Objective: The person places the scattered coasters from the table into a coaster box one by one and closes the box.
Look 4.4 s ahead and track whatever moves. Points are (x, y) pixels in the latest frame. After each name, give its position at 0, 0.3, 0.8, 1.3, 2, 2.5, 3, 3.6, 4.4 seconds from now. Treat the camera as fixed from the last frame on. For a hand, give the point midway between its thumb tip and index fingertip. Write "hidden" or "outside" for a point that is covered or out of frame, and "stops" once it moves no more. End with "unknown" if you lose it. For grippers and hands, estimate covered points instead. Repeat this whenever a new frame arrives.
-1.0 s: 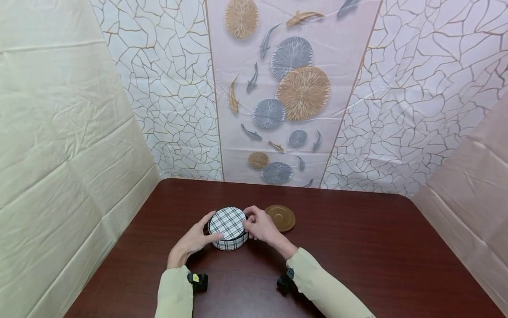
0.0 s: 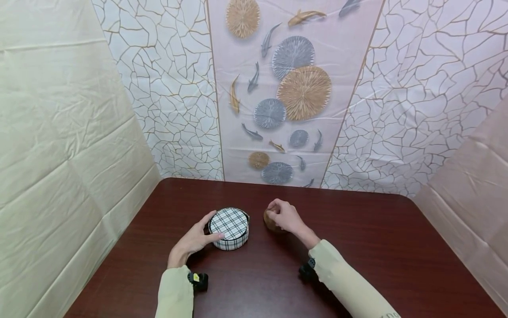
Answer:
round brown coaster: (279, 219) (279, 219) (279, 219) (278, 218) (279, 218) (277, 218) (273, 212) (259, 207) (240, 213)
right hand: (272, 211) (279, 209) (287, 210) (291, 213) (292, 213) (290, 208) (287, 202) (274, 198) (256, 204)

